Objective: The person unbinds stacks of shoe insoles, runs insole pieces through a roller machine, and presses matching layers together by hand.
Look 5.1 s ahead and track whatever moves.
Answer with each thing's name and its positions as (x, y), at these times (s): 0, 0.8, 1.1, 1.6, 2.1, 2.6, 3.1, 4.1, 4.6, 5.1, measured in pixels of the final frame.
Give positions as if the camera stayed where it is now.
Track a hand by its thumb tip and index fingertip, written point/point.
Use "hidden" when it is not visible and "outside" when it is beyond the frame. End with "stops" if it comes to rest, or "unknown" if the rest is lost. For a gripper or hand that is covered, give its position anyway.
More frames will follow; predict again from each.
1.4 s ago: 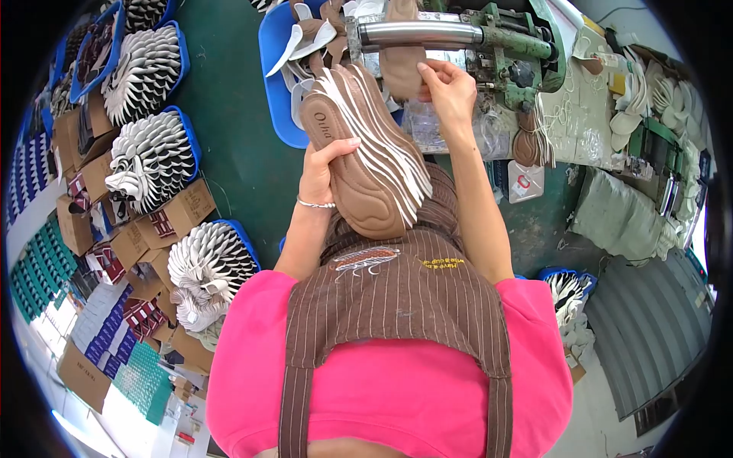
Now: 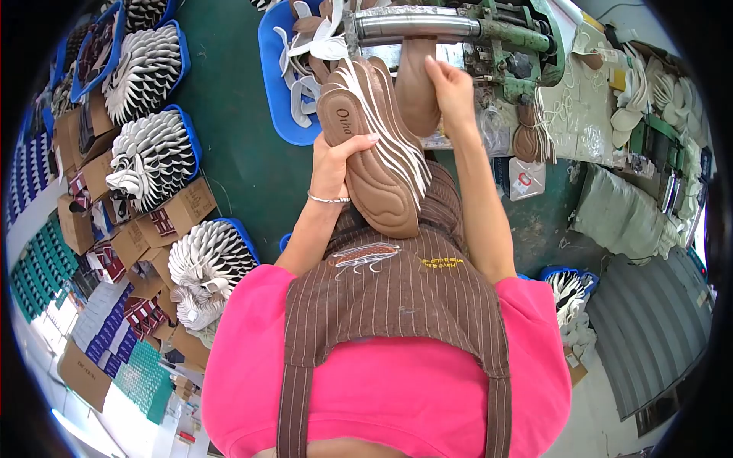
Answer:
brown insole: (417, 82) (393, 10) hidden hidden hidden hidden hidden hidden hidden hidden
brown insole: hidden (388, 98) (415, 87) hidden hidden hidden hidden hidden hidden hidden
brown insole: hidden hidden hidden hidden (401, 90) (414, 67) hidden hidden hidden hidden
brown insole: hidden hidden hidden hidden hidden (385, 94) (396, 101) (407, 58) (400, 21) hidden
left hand: (371, 138)/(362, 116) (370, 132)/(364, 110) (368, 132)/(368, 114) (364, 127)/(362, 106) (366, 125)/(362, 107) (366, 139)/(349, 117) (375, 144)/(358, 118) (373, 121)/(364, 110) (364, 116)/(361, 105) (360, 116)/(356, 106)
right hand: (428, 61)/(417, 66) (395, 107)/(385, 110) (430, 63)/(422, 66) (413, 108)/(407, 106) (413, 95)/(408, 104) (422, 55)/(411, 57) (407, 69)/(403, 63) (415, 70)/(408, 81) (389, 108)/(384, 104) (422, 76)/(418, 79)

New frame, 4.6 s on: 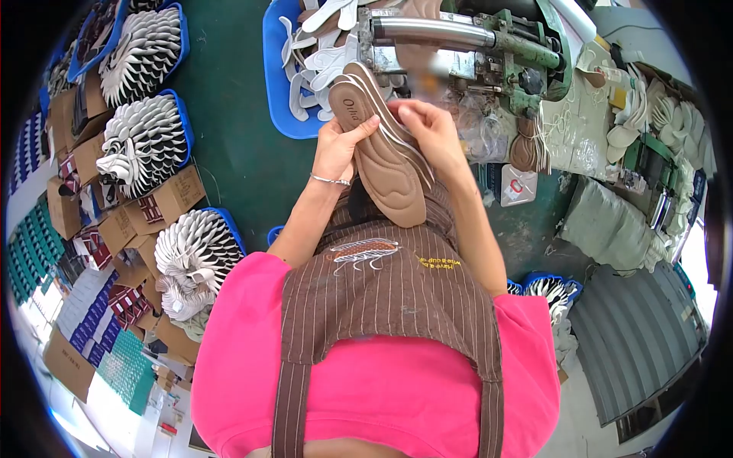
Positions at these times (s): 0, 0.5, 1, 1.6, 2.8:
brown insole: hidden hidden (422, 73) (415, 24) hidden
left hand: (375, 117)/(371, 105) (370, 117)/(365, 105) (371, 117)/(367, 108) (378, 110)/(368, 98) (413, 428)/outside
right hand: (400, 111)/(393, 106) (434, 81)/(429, 84) (433, 75)/(422, 81) (390, 118)/(384, 120) (419, 101)/(421, 87)

